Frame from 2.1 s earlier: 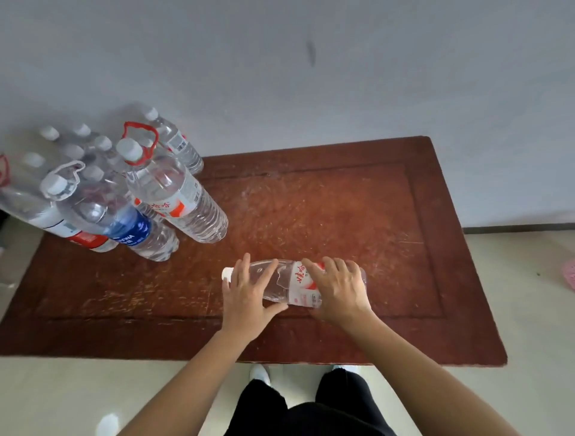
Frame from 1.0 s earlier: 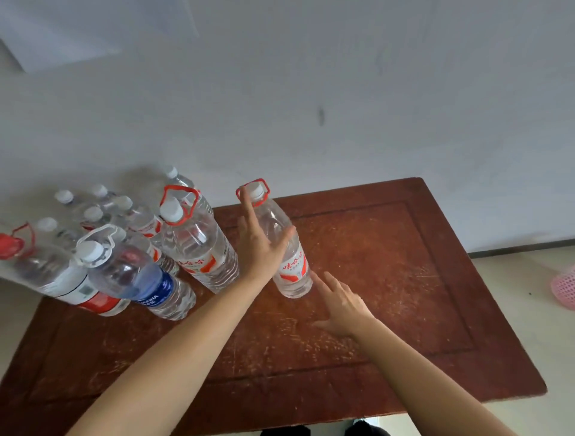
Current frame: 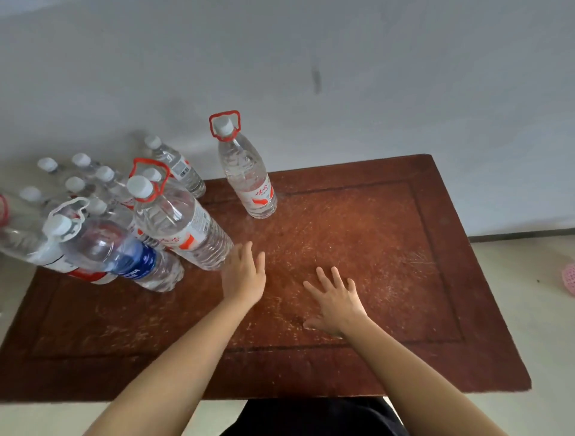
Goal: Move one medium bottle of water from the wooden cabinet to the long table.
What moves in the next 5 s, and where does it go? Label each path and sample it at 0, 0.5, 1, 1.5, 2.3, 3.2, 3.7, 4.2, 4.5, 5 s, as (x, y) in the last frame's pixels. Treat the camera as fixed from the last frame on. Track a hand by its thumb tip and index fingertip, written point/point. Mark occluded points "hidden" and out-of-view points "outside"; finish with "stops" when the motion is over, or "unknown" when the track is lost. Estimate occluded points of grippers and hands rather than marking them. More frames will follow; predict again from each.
left hand: (261, 252)/(248, 240) (225, 358)/(214, 351) unknown
right hand: (304, 321)/(306, 276) (285, 324)/(286, 286) outside unknown

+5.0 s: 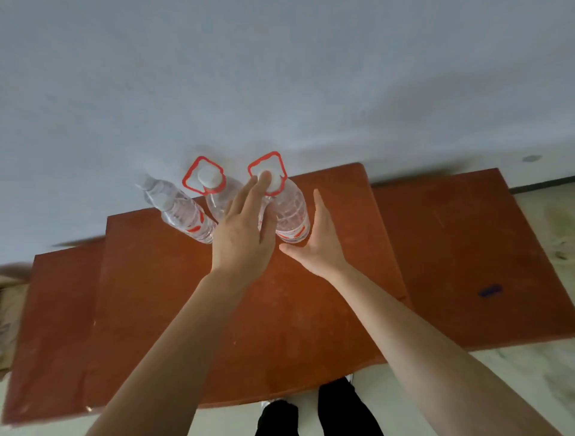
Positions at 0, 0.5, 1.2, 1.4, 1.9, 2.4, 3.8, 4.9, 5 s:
medium water bottle with red handle: (289, 209) (276, 260) (273, 319) (274, 315) (274, 310) (217, 390) hidden hidden hidden
left hand: (271, 202)/(265, 171) (245, 296)/(233, 292) (236, 335)/(215, 304) (269, 345)/(248, 294) (267, 333)/(248, 296) (210, 427)/(180, 394) unknown
right hand: (277, 244)/(313, 193) (271, 263)/(290, 236) (278, 345)/(270, 295) (277, 335)/(280, 278) (279, 326)/(279, 288) (226, 414)/(216, 369) unknown

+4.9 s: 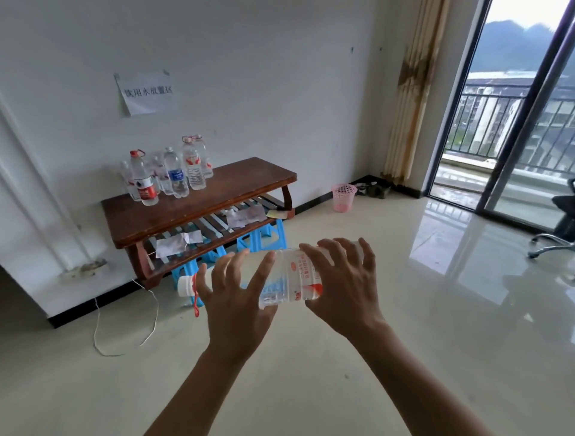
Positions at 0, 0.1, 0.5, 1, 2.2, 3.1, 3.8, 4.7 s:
medium water bottle with red handle: (277, 277) (282, 247) (273, 180) (229, 159) (219, 144) (218, 146) (220, 158) (222, 158)
left hand: (276, 298)/(267, 250) (279, 267)/(273, 225) (270, 197)/(266, 167) (230, 171)/(224, 149) (223, 144)/(201, 137) (221, 147)/(214, 135) (217, 147)/(211, 136) (202, 176)/(191, 173)
right hand: (305, 295)/(306, 246) (305, 264)/(307, 223) (285, 195)/(287, 167) (238, 168)/(238, 149) (226, 156)/(231, 150) (216, 162)/(223, 158) (219, 171)/(227, 164) (187, 166)/(196, 171)

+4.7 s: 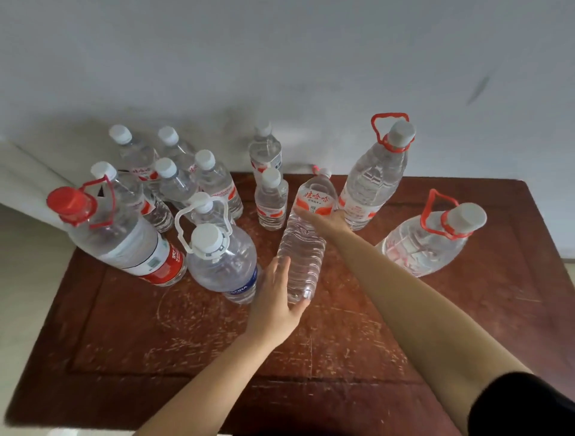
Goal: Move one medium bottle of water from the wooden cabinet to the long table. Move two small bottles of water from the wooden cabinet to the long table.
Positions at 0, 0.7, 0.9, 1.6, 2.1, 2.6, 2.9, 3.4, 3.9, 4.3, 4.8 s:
large ribbed water bottle with red handle: (305, 238) (314, 272) (317, 265) (332, 246) (333, 257) hidden hidden hidden hidden hidden hidden
left hand: (311, 294)/(287, 252) (320, 336)/(308, 300) (321, 336)/(303, 284) (307, 284)/(292, 250) (138, 409)/(122, 382) unknown
right hand: (295, 209)/(316, 215) (299, 243)/(330, 242) (301, 243)/(336, 231) (317, 283)/(353, 226) (232, 369)/(237, 349) unknown

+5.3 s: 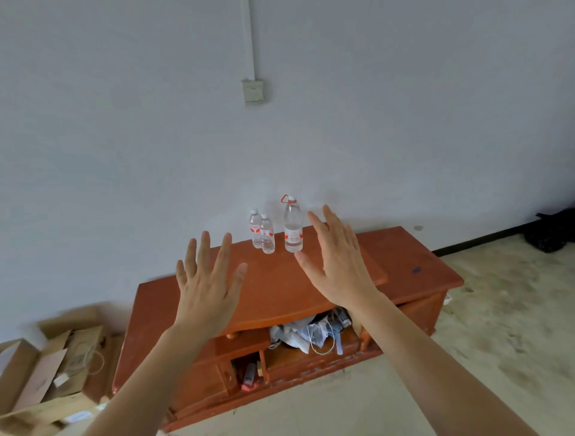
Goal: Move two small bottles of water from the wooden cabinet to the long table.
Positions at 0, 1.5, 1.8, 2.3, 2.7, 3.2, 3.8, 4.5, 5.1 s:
small water bottle with white cap: (268, 235) (266, 232) (277, 244) (279, 246) (281, 247) (282, 222) (375, 265) hidden hidden
small water bottle with white cap: (256, 229) (256, 229) (256, 226) (250, 246) (244, 252) (239, 215) (339, 211) hidden hidden
left hand: (240, 264)/(225, 232) (249, 231)/(238, 225) (264, 232)/(252, 225) (260, 247)/(245, 245) (253, 254)/(239, 251) (245, 221)/(233, 208) (344, 233)/(353, 197) unknown
right hand: (298, 248)/(311, 210) (260, 235)/(273, 223) (269, 246)/(280, 238) (271, 248)/(282, 243) (275, 249)/(287, 241) (275, 225)/(291, 216) (366, 289)/(417, 271) unknown

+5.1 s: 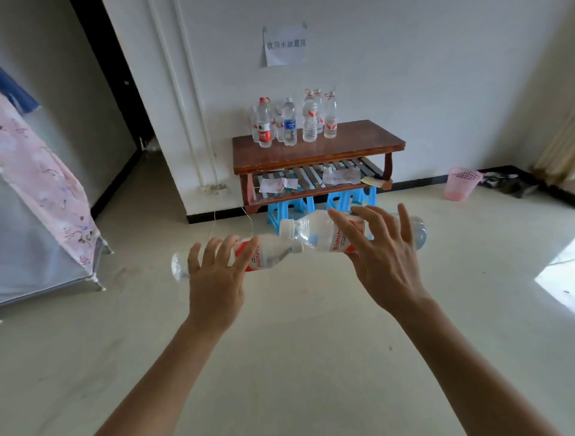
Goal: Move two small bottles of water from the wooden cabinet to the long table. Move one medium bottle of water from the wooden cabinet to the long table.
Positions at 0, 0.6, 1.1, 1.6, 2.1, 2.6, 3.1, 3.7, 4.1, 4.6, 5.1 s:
small water bottle with white cap: (346, 232) (396, 126) (375, 107) (367, 98) (338, 106) (313, 124) (313, 120) (324, 100) hidden hidden hidden
small water bottle with white cap: (241, 255) (331, 145) (327, 121) (332, 103) (317, 111) (296, 121) (297, 120) (311, 99) hidden hidden hidden
left hand: (236, 274)/(247, 237) (329, 158)/(333, 135) (326, 134)/(324, 115) (334, 113)/(325, 104) (318, 121)/(306, 114) (301, 130)/(292, 126) (298, 129)/(288, 128) (296, 108)/(285, 105) (289, 113)/(275, 109) (315, 177)/(313, 178) (190, 433)/outside
right hand: (346, 252)/(340, 206) (395, 144)/(394, 112) (376, 122)/(373, 96) (366, 111)/(367, 91) (336, 113)/(338, 106) (310, 130)/(317, 125) (310, 127)/(316, 121) (306, 105)/(300, 101) (282, 109)/(267, 100) (278, 163)/(246, 146) (132, 357)/(9, 365)

